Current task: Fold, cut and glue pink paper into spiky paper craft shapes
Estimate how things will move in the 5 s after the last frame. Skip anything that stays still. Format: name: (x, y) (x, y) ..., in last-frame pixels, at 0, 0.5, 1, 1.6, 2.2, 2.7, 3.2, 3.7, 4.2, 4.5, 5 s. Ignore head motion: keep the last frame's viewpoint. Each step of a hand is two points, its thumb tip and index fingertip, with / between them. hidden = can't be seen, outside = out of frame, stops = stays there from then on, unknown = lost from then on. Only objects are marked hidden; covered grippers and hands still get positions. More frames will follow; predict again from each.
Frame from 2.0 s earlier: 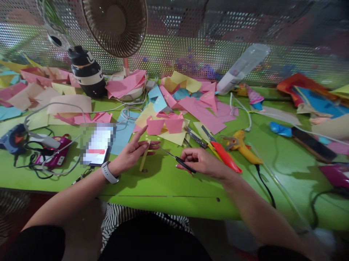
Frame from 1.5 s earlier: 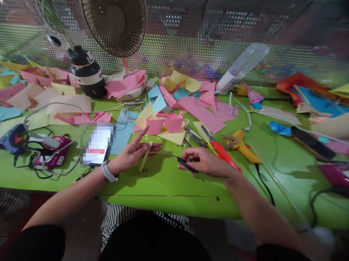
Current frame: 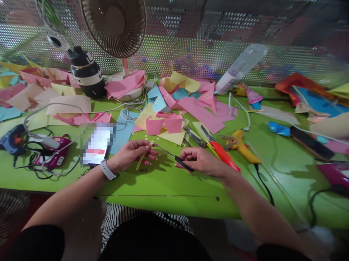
black-handled scissors: (178, 159) (181, 152) (175, 151) (175, 150) (174, 151) (172, 154) (177, 157) (175, 158) stops
narrow yellow paper strip: (143, 156) (140, 150) (133, 144) (137, 142) (135, 137) (136, 139) (147, 139) (149, 141) stops
left hand: (152, 147)/(154, 148) (147, 139)/(148, 140) (138, 128)/(139, 129) (145, 135)/(145, 132) (140, 130)/(139, 130) (143, 132)/(142, 133) (148, 140)/(149, 139) (150, 142)/(152, 142) stops
right hand: (175, 168)/(182, 165) (178, 157)/(182, 157) (176, 160)/(184, 160) (172, 161)/(179, 159) (177, 159)/(184, 159) (173, 162)/(180, 161) (173, 168)/(179, 164) (172, 169)/(178, 164) stops

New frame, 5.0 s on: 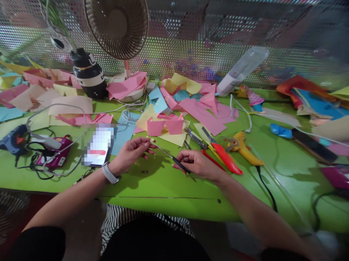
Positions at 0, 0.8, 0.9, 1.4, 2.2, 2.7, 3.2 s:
black-handled scissors: (175, 159) (174, 159) (176, 158) (173, 159) (172, 167) stops
narrow yellow paper strip: (151, 142) (146, 146) (142, 144) (128, 130) (133, 127) hidden hidden
yellow hot glue gun: (242, 147) (242, 147) (242, 147) (242, 147) (242, 147) (242, 147) (239, 141)
left hand: (151, 144)/(152, 143) (151, 145)/(148, 134) (149, 141)/(146, 132) (130, 122)/(129, 118) (140, 120)/(139, 118) (143, 113)/(143, 107) (141, 124)/(147, 118)
right hand: (172, 170)/(177, 167) (171, 168)/(178, 166) (173, 165)/(179, 163) (176, 165)/(177, 163) (181, 170)/(178, 161) (185, 170)/(181, 162) (236, 148)/(235, 140)

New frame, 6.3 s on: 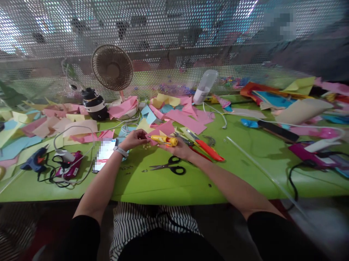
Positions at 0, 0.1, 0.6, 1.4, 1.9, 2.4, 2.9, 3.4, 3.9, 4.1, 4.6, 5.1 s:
yellow hot glue gun: (165, 140) (165, 139) (172, 127) (170, 128) (173, 126) (168, 128) (169, 130) (167, 130) (172, 134) (173, 133) (169, 133) (166, 131)
long translucent glue stick: (256, 164) (256, 164) (256, 164) (257, 159) (258, 156) (238, 145) (230, 147) (236, 148) (238, 155) (239, 154) (234, 153) (229, 150)
left hand: (151, 142)/(147, 138) (150, 141)/(148, 136) (164, 140)/(165, 131) (170, 139)/(164, 126) (170, 135)/(167, 129) (170, 138)/(161, 132) (170, 141)/(161, 133) (171, 142)/(161, 134) (175, 147)/(166, 138) (175, 149)/(166, 139) (175, 148)/(165, 139) (173, 145)/(165, 137)
right hand: (159, 147)/(160, 145) (159, 146)/(161, 145) (162, 129)/(161, 126) (210, 140)/(209, 136) (244, 144)/(248, 143) (211, 133)/(205, 137) (202, 139)/(195, 137) (201, 140)/(196, 136) (197, 138)/(189, 135) (193, 139)/(188, 140) (188, 141)/(186, 137) (184, 135)/(178, 133)

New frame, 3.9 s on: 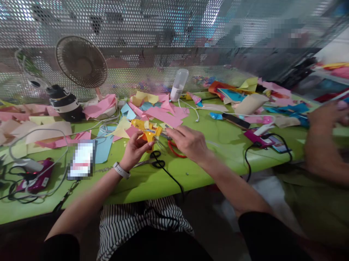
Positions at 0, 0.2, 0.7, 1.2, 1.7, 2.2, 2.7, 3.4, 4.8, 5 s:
yellow hot glue gun: (147, 131) (148, 130) (145, 130) (142, 129) (137, 128) (137, 128) (138, 129) (140, 130) (149, 132) (155, 129)
long translucent glue stick: (204, 144) (204, 144) (201, 143) (197, 141) (187, 138) (190, 139) (191, 143) (189, 140) (183, 140) (186, 140)
left hand: (153, 144)/(145, 135) (153, 145)/(145, 137) (153, 144)/(144, 137) (151, 142)/(144, 135) (146, 138)/(139, 134) (141, 135)/(140, 133) (144, 136)/(143, 133) (145, 138)/(143, 134) (149, 142)/(145, 133) (146, 142)/(146, 138)
right hand: (172, 133)/(165, 131) (168, 135)/(165, 136) (164, 137)/(163, 134) (161, 131)/(156, 130) (152, 147)/(151, 147) (160, 131)/(156, 129) (158, 134)/(156, 131) (160, 131)/(158, 134) (146, 144)/(144, 141) (148, 140)/(149, 138)

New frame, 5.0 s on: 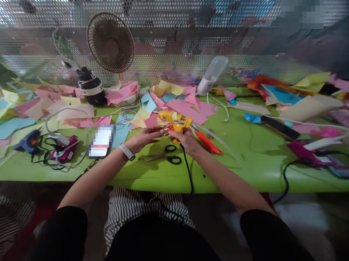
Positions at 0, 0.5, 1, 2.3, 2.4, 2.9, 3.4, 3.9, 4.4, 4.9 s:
yellow hot glue gun: (176, 121) (173, 124) (167, 126) (166, 128) (166, 128) (166, 129) (166, 129) (167, 129) (201, 116) (219, 122)
long translucent glue stick: (215, 137) (216, 135) (203, 134) (200, 136) (200, 136) (201, 137) (202, 138) (204, 140) (230, 131) (260, 137)
left hand: (164, 133)/(164, 129) (148, 129)/(146, 121) (150, 128)/(144, 124) (150, 132)/(145, 127) (150, 132)/(145, 127) (150, 132)/(145, 127) (150, 132)/(145, 127) (149, 132)/(144, 126) (144, 129)/(141, 123) (142, 128)/(142, 121)
right hand: (167, 132)/(167, 129) (165, 130)/(168, 133) (159, 134)/(163, 136) (158, 137)/(158, 136) (158, 137)/(158, 134) (159, 138)/(158, 135) (159, 139)/(158, 136) (160, 138)/(162, 138) (196, 110)/(195, 115) (210, 120)/(211, 120)

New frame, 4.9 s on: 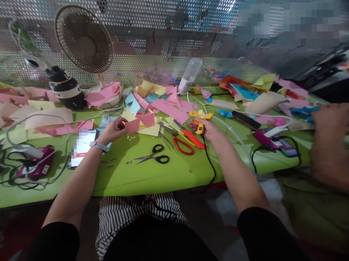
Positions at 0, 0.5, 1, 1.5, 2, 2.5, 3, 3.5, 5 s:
yellow hot glue gun: (200, 120) (203, 125) (206, 130) stops
long translucent glue stick: (233, 132) (237, 138) (242, 146) (240, 150) stops
metal tweezers: (165, 141) (165, 141) (165, 141) (165, 141) (165, 141) (167, 136) (168, 120) (152, 130) (147, 133)
left hand: (128, 131)/(127, 124) (130, 132)/(128, 124) (130, 133)/(130, 122) (126, 128)/(127, 117) (128, 131)/(128, 121) (127, 129)/(128, 120) (128, 131)/(129, 123) (129, 134)/(129, 125) (130, 132)/(127, 128)
right hand: (192, 119)/(192, 119) (199, 125)/(199, 121) (209, 130)/(210, 136) (163, 151)/(158, 147) (164, 139)/(167, 136) (176, 143)/(174, 141) (162, 129)/(163, 126) (143, 137)/(148, 137) (139, 137)/(138, 137)

